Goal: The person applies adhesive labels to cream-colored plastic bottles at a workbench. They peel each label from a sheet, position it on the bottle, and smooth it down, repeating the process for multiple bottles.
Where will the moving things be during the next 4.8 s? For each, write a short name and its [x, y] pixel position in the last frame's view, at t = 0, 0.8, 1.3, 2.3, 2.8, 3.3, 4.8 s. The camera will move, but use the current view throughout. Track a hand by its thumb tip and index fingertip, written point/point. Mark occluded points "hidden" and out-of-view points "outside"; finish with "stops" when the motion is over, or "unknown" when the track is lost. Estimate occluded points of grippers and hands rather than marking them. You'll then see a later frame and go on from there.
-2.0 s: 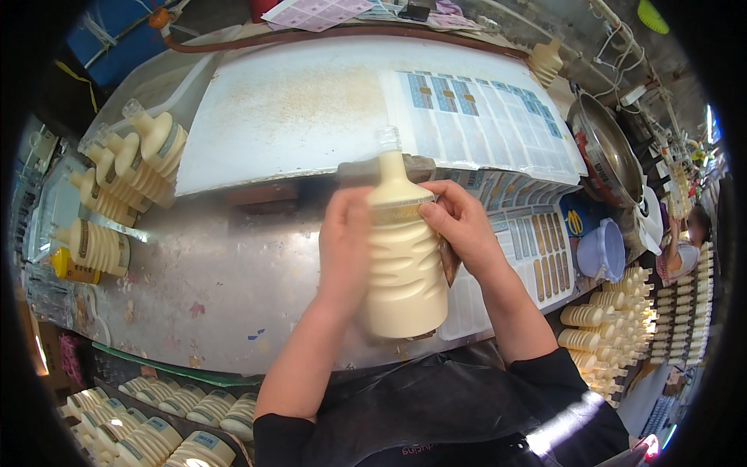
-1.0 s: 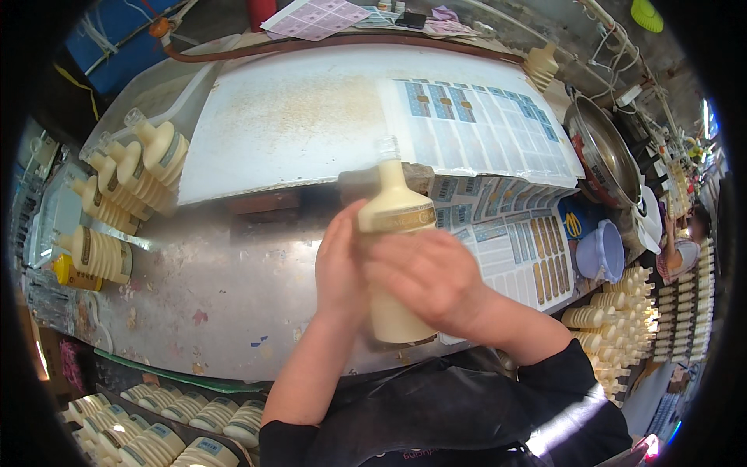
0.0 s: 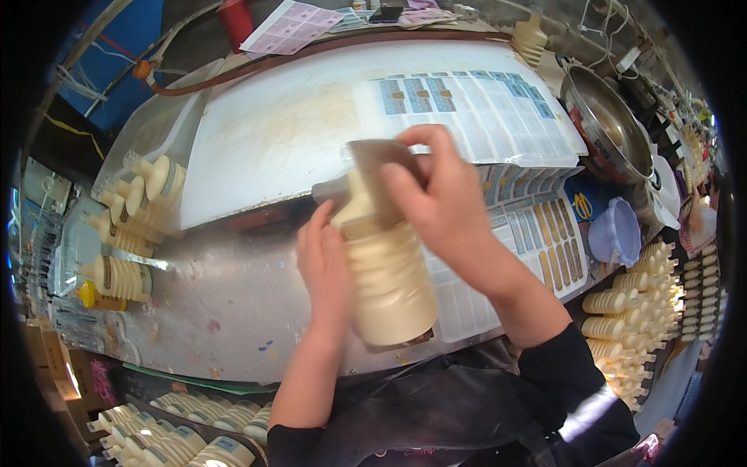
cream ribbed bottle: [386, 259] [380, 259] [373, 266] [381, 256] [396, 243] [378, 250] [378, 252]
brown squeegee card: [383, 175] [410, 180] [336, 179] [393, 182] [410, 174] [424, 169] [409, 317]
blue label with gold emblem: [441, 93] [441, 93] [441, 93] [441, 93] [441, 93] [441, 93] [395, 323]
left hand: [342, 230]/[332, 206] [385, 283]/[325, 231] [406, 273]/[356, 230] [395, 280]/[326, 229] [402, 270]/[366, 232] [387, 283]/[327, 231] [394, 335]/[340, 274]
right hand: [390, 168]/[403, 141] [412, 172]/[423, 151] [342, 194]/[343, 175] [402, 172]/[407, 150] [334, 208]/[333, 186] [436, 164]/[433, 146] [438, 330]/[431, 321]

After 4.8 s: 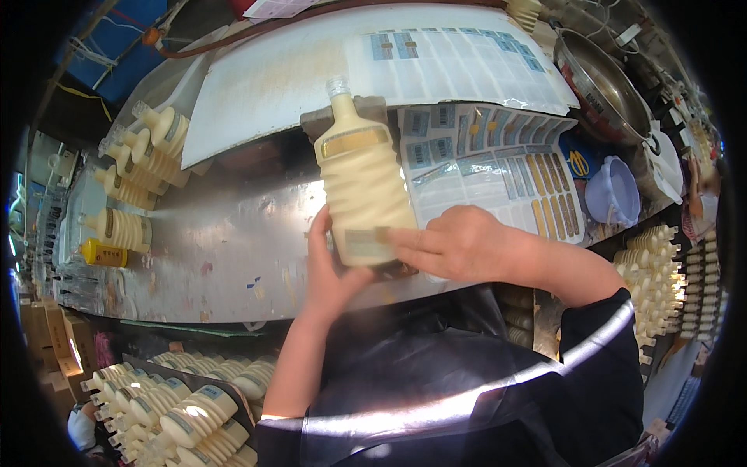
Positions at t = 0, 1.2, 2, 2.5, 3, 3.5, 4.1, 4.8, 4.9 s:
brown squeegee card: [390, 242] [433, 276] [433, 280] [435, 280] [438, 278] [434, 279] [444, 269] [435, 291] [434, 294]
left hand: [377, 267]/[327, 205] [361, 234]/[329, 205] [345, 243]/[325, 205] [353, 239]/[326, 203] [347, 240]/[326, 208] [347, 237]/[332, 208] [343, 252]/[335, 219] [365, 253]/[333, 216] [364, 253]/[335, 216]
right hand: [421, 259]/[412, 246] [396, 232]/[398, 209] [400, 230]/[396, 206] [399, 232]/[398, 207] [405, 227]/[400, 205] [401, 232]/[400, 206] [420, 219]/[406, 209] [410, 234]/[398, 206] [411, 236]/[396, 206]

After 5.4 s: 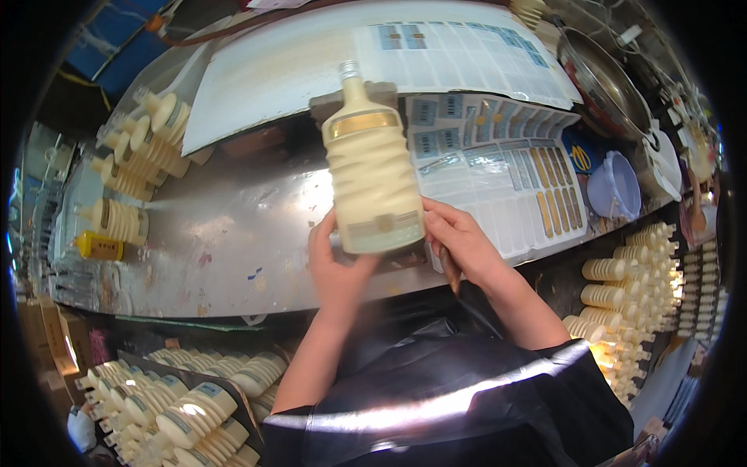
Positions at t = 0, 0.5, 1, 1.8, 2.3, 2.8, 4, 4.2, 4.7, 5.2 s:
brown squeegee card: [451, 269] [450, 268] [448, 270] [445, 272] [451, 266] [447, 274] [454, 259] [451, 266] [436, 296] [445, 279]
left hand: [380, 245]/[338, 210] [378, 237]/[344, 201] [377, 232]/[347, 200] [375, 237]/[339, 203] [393, 250]/[334, 202] [381, 245]/[334, 204] [350, 238]/[337, 206] [353, 242]/[338, 209] [368, 254]/[334, 212] [337, 231]/[330, 204]
right hand: [428, 217]/[408, 201] [417, 219]/[407, 200] [414, 224]/[408, 199] [414, 227]/[414, 196] [420, 223]/[410, 204] [417, 227]/[416, 194] [426, 219]/[414, 201] [425, 219]/[412, 195] [429, 243]/[426, 201] [428, 227]/[425, 194]

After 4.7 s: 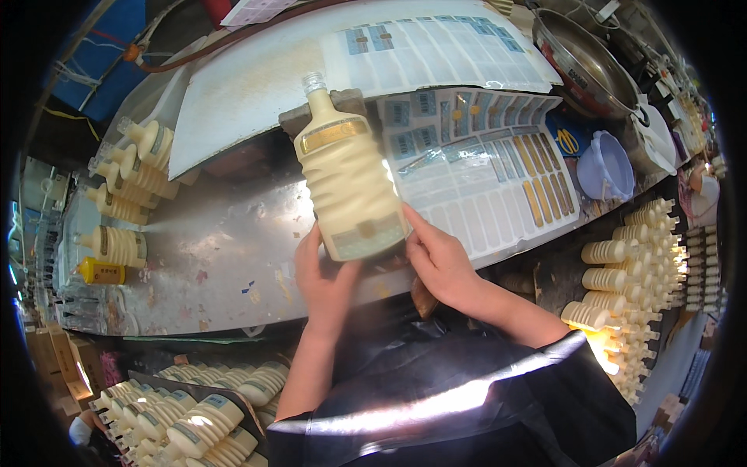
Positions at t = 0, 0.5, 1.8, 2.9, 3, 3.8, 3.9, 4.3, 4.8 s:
brown squeegee card: [424, 297] [431, 279] [442, 220] [425, 272] [425, 274] [374, 236] [379, 206] [377, 233] hidden
left hand: [353, 259]/[316, 221] [319, 240]/[313, 214] [367, 251]/[327, 213] [331, 237]/[319, 213] [334, 237]/[321, 213] [341, 242]/[320, 213] [345, 246]/[318, 215] [358, 250]/[318, 215] [359, 249]/[323, 213]
right hand: [413, 244]/[406, 202] [410, 228]/[405, 195] [443, 194]/[427, 185] [392, 229]/[390, 205] [392, 228]/[389, 204] [394, 225]/[388, 204] [396, 221]/[388, 200] [399, 258]/[387, 245] [376, 290]/[362, 277]

